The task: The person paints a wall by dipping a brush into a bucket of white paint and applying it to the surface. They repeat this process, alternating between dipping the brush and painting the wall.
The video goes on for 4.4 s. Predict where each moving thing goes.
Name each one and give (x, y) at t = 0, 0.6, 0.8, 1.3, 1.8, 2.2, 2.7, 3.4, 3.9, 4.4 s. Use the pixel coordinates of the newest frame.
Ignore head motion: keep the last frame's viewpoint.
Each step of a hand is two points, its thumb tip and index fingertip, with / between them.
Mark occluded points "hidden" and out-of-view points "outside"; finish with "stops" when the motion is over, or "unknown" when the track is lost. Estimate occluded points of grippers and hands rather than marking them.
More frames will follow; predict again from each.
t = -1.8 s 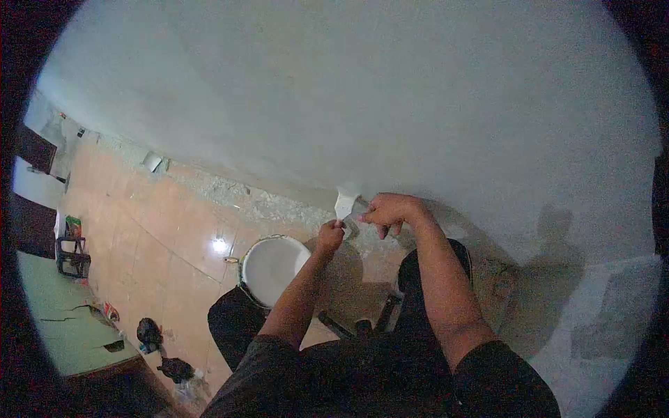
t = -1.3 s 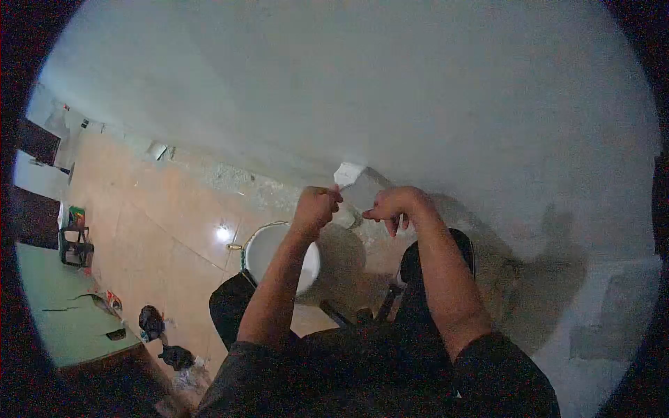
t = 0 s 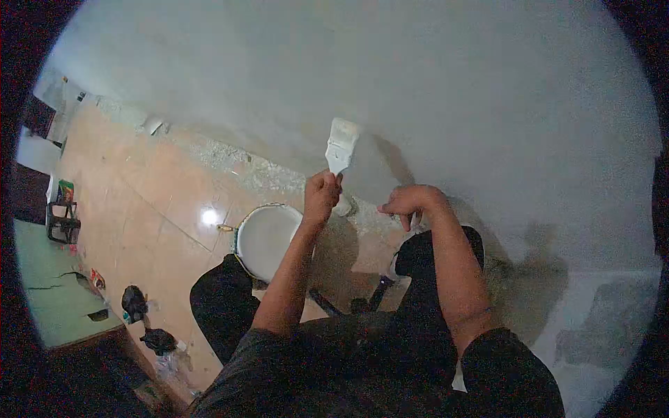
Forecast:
paintbrush with yellow and red handle: (339, 157) (348, 187) (350, 182) (343, 155) (348, 189) (355, 176) (363, 173) (365, 185) (371, 177) (372, 182)
left hand: (332, 170)/(339, 186) (346, 200)/(342, 206) (345, 193)/(340, 200) (336, 170)/(340, 182) (345, 200)/(342, 209) (350, 185)/(347, 195) (357, 184)/(355, 191) (367, 196)/(356, 196) (362, 191)/(365, 208) (370, 195)/(369, 201)

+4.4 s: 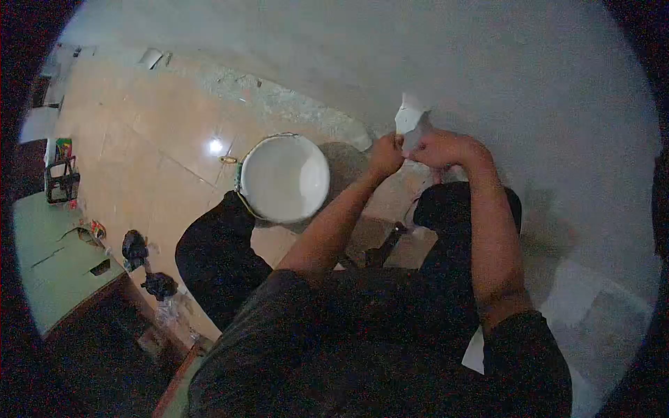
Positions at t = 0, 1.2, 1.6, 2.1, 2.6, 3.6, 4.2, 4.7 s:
paintbrush with yellow and red handle: (407, 121) (391, 124) (393, 104) (403, 97) (444, 94) (409, 130) (448, 83) (405, 104)
left hand: (402, 137)/(400, 142) (387, 139)/(382, 145) (388, 112)/(382, 129) (394, 112)/(399, 134) (437, 104)/(433, 133) (402, 150)/(391, 150) (443, 107)/(445, 132) (399, 116)/(396, 129)
right hand: (408, 154)/(429, 168) (423, 164)/(441, 174) (425, 164)/(445, 175) (427, 162)/(448, 176) (426, 164)/(446, 175) (440, 167)/(462, 187) (438, 170)/(460, 189) (437, 165)/(457, 185)

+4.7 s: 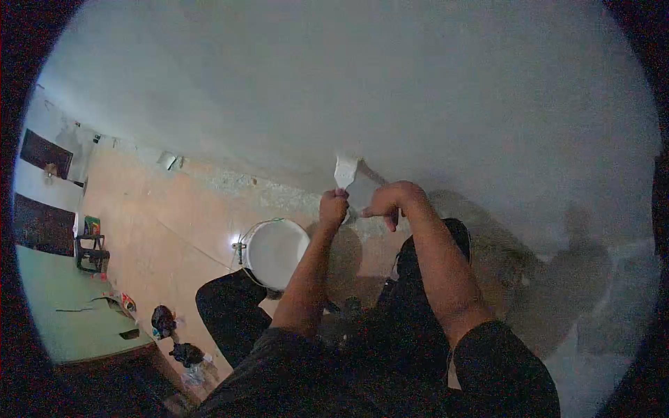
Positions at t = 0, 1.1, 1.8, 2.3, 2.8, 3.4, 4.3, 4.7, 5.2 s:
paintbrush with yellow and red handle: (344, 177) (281, 201) (286, 251) (297, 259) (291, 257) (316, 201) (303, 234) (273, 206) (287, 216)
white paint bucket: (277, 254) (277, 254) (277, 254) (277, 254) (277, 254) (281, 255) (284, 251) (260, 243) (263, 241)
left hand: (341, 187)/(344, 198) (277, 219)/(292, 225) (238, 269)/(240, 283) (210, 259)/(213, 253) (250, 247)/(236, 243) (335, 259)/(327, 247) (232, 257)/(231, 255) (231, 247)/(230, 244) (231, 250)/(230, 245)
right hand: (362, 214)/(390, 225) (303, 261)/(317, 250) (306, 261)/(314, 266) (306, 260)/(311, 258) (293, 256)/(301, 259) (337, 203)/(336, 207) (317, 245)/(314, 247) (287, 217)/(286, 215) (295, 231)/(299, 229)

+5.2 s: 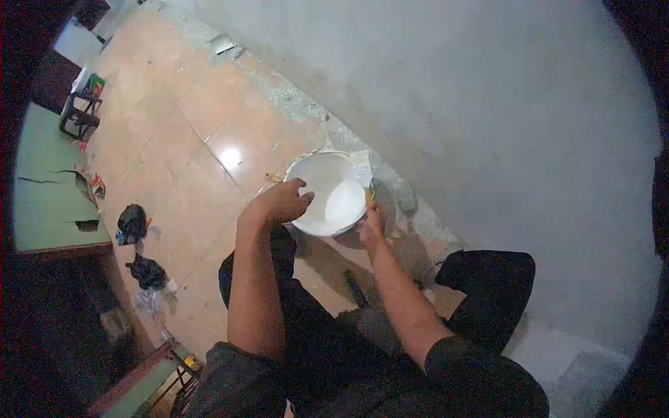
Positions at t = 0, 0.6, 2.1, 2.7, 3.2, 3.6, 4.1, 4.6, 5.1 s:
paintbrush with yellow and red handle: (365, 179) (351, 187) (333, 208) (348, 218) (346, 215) (347, 214) (350, 218) (394, 178) (461, 186)
left hand: (311, 196)/(300, 185) (328, 183)/(318, 175) (317, 178)/(306, 169) (307, 185)/(297, 176) (323, 197)/(314, 186) (324, 195)/(316, 181) (324, 192)/(312, 188) (356, 241)/(340, 241) (452, 213)/(461, 232)
right hand: (369, 199)/(368, 197) (356, 183)/(361, 180) (339, 208)/(339, 207) (341, 238)/(346, 237) (350, 239)/(354, 226) (352, 239)/(357, 232) (352, 239)/(353, 230) (400, 203)/(388, 204) (454, 228)/(440, 217)

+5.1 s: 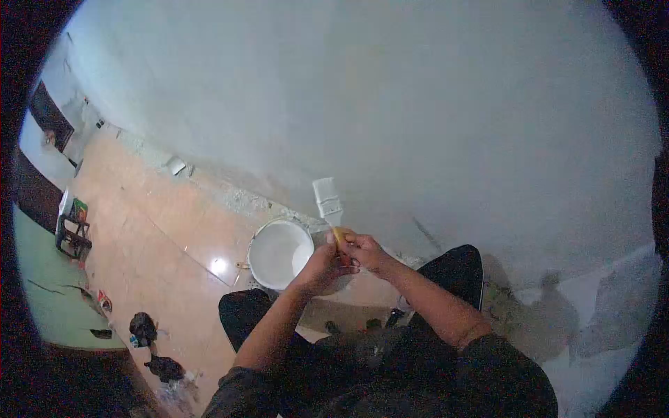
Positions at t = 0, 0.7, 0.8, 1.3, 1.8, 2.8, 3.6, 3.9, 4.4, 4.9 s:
paintbrush with yellow and red handle: (332, 214) (344, 222) (342, 224) (362, 227) (366, 226) (366, 218) (377, 242) (377, 230) (369, 237) (367, 237)
left hand: (331, 235)/(351, 246) (354, 242)/(357, 250) (357, 246)/(359, 252) (364, 250)/(364, 248) (363, 236)/(365, 244) (361, 230)/(366, 239) (374, 253)/(370, 258) (371, 237)/(370, 249) (369, 245)/(369, 253) (368, 249)/(362, 246)
right hand: (339, 245)/(332, 242) (397, 240)/(401, 224) (402, 234)/(405, 220) (403, 231)/(409, 228) (403, 232)/(403, 226) (411, 228)/(408, 229) (410, 223)/(406, 221) (415, 225)/(412, 223) (418, 227)/(416, 223) (408, 222)/(410, 224)

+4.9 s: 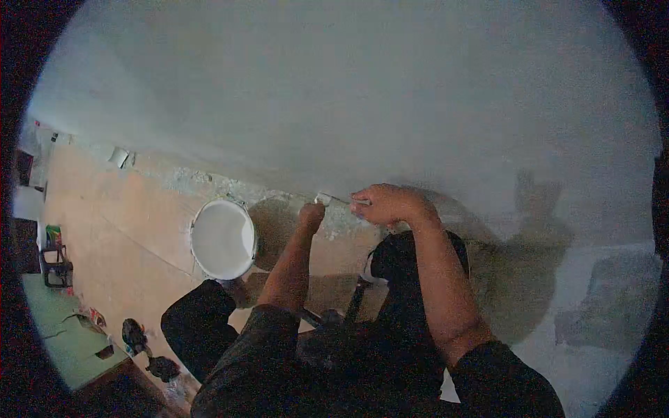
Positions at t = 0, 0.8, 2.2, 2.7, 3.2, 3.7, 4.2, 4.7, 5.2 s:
paintbrush with yellow and red handle: (321, 201) (304, 195) (280, 175) (303, 198) (293, 187) (323, 201) (329, 206) (308, 192) (319, 194)
left hand: (324, 215)/(316, 212) (303, 204)/(310, 215) (278, 190)/(282, 206) (300, 213)/(297, 220) (288, 207)/(294, 226) (322, 213)/(318, 222) (334, 214)/(327, 216) (304, 206)/(308, 225) (315, 203)/(317, 218)
right hand: (353, 207)/(359, 204) (342, 214)/(344, 203) (332, 220)/(337, 207) (327, 211)/(332, 202) (346, 214)/(348, 201) (346, 211)/(351, 200) (339, 210)/(341, 202) (337, 211)/(345, 201) (346, 212)/(351, 199)

